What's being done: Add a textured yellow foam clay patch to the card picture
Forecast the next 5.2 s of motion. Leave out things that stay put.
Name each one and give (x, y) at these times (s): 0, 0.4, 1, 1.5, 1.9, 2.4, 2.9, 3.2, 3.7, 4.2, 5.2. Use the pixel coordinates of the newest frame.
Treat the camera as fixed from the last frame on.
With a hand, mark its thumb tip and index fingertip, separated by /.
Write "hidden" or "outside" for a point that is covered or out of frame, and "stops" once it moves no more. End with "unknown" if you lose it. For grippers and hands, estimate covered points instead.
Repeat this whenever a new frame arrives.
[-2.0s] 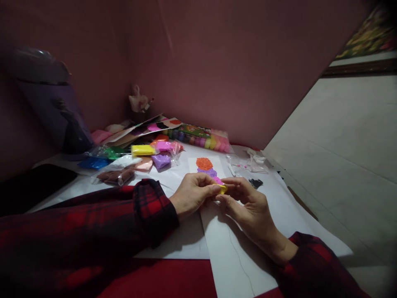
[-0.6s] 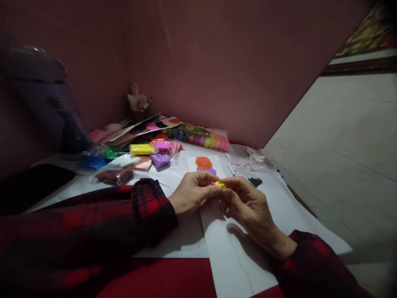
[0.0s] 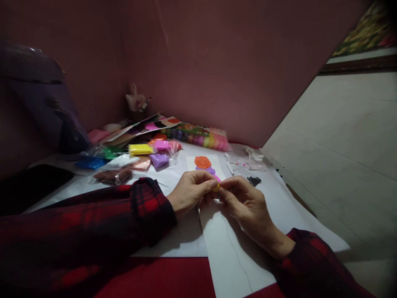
small piece of yellow foam clay: (218, 186) (218, 185) (218, 185) (216, 187) (218, 185) (223, 182) (220, 184) (222, 188) (222, 178) (220, 185) (223, 186)
left hand: (224, 180)/(218, 187) (224, 188)/(219, 189) (226, 190)/(218, 179) (225, 193)/(218, 189) (223, 185)/(219, 186) (221, 185)/(218, 185) (226, 186)/(222, 187) (224, 183)/(219, 186) (216, 178)/(216, 178) (224, 186)/(222, 187) (228, 184)/(225, 182)
right hand: (220, 190)/(220, 189) (224, 183)/(225, 183) (223, 186)/(219, 185) (220, 189)/(221, 189) (221, 188)/(220, 186) (228, 178)/(229, 176) (224, 186)/(221, 181) (220, 190)/(220, 187) (227, 177)/(229, 177) (220, 191)/(219, 182) (224, 181)/(223, 182)

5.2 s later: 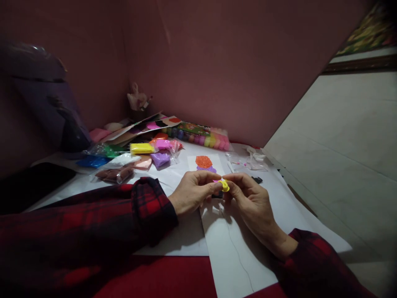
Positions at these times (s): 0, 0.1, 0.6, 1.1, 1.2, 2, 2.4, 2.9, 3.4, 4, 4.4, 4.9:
small piece of yellow foam clay: (225, 185) (224, 186) (220, 184) (218, 176) (219, 178) (223, 186) (219, 184) (223, 179) (220, 183) (222, 179) (220, 182) (222, 184)
left hand: (229, 184)/(226, 181) (232, 187)/(228, 186) (226, 187)/(221, 188) (215, 172)/(210, 176) (217, 175)/(215, 175) (225, 182)/(220, 186) (225, 185)/(222, 185) (221, 180)/(218, 181) (225, 185)/(223, 185) (218, 179)/(214, 181) (227, 186)/(224, 185) (226, 181)/(221, 187)
right hand: (225, 181)/(224, 182) (225, 183)/(222, 183) (221, 189)/(223, 187) (230, 176)/(232, 180) (227, 179)/(229, 179) (221, 189)/(221, 186) (222, 188)/(223, 187) (230, 176)/(232, 176) (221, 188)/(221, 183) (229, 178)/(231, 179) (223, 186)/(222, 183) (221, 189)/(222, 184)

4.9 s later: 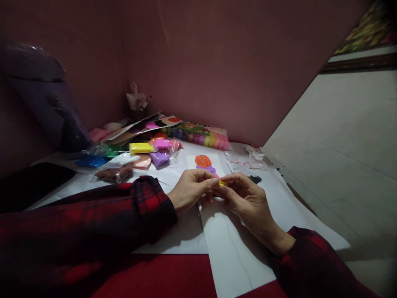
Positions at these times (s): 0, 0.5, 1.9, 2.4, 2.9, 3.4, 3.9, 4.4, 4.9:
small piece of yellow foam clay: (221, 183) (218, 182) (218, 180) (218, 183) (221, 181) (217, 183) (220, 185) (212, 189) (214, 189)
left hand: (225, 180)/(220, 185) (223, 183)/(220, 185) (222, 179)/(217, 186) (226, 185)/(219, 188) (226, 182)/(220, 187) (224, 183)/(218, 182) (220, 181)/(218, 183) (221, 170)/(218, 185) (220, 168)/(220, 184)
right hand: (220, 187)/(221, 183) (220, 187)/(220, 187) (224, 179)/(226, 184) (218, 188)/(218, 183) (221, 185)/(220, 185) (220, 187)/(218, 186) (221, 187)/(219, 185) (216, 190)/(214, 189) (216, 192)/(214, 190)

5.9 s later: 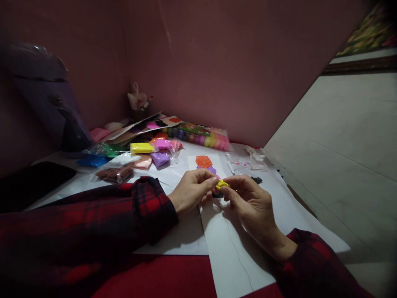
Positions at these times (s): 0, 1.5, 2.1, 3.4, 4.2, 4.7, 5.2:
small piece of yellow foam clay: (221, 185) (213, 180) (219, 186) (224, 189) (225, 192) (222, 189) (220, 185)
left hand: (224, 176)/(218, 186) (223, 179)/(219, 189) (228, 184)/(223, 183) (231, 179)/(220, 198) (232, 181)/(220, 197) (233, 184)/(217, 198) (233, 188)/(218, 198)
right hand: (223, 187)/(224, 185) (224, 189)/(220, 183) (221, 193)/(218, 181) stops

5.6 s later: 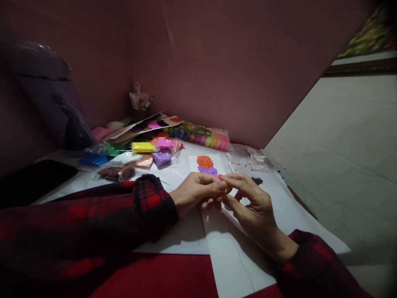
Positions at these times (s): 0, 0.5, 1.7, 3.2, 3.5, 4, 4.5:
small piece of yellow foam clay: (226, 190) (227, 188) (226, 189) (222, 184) (223, 186) (227, 182) (225, 186)
left hand: (233, 183)/(223, 199) (232, 181)/(220, 198) (230, 181)/(219, 194) (229, 182)/(221, 187) (228, 180)/(224, 182) (224, 173)/(217, 178) (229, 178)/(222, 184)
right hand: (222, 192)/(219, 178) (223, 193)/(221, 180) (221, 193)/(221, 185) (223, 191)/(222, 184) (224, 190)/(225, 185) (228, 189)/(230, 182) (223, 190)/(222, 184)

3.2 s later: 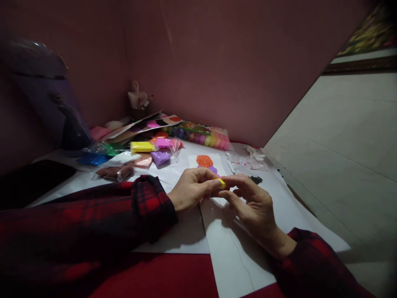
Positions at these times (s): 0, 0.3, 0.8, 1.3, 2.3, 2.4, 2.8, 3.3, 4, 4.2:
left hand: (228, 181)/(220, 187) (227, 179)/(223, 182) (223, 173)/(217, 177) (228, 177)/(221, 184) (227, 175)/(217, 181) (228, 178)/(217, 182) (226, 179)/(220, 183) (223, 177)/(217, 177) (220, 178)/(217, 179) (224, 182)/(221, 181)
right hand: (222, 190)/(221, 184) (224, 189)/(224, 185) (227, 188)/(229, 182) (223, 190)/(222, 183) (221, 187)/(220, 183) (221, 187)/(221, 184) (222, 188)/(221, 185) (224, 187)/(225, 169) (228, 189)/(222, 169) (220, 190)/(221, 179)

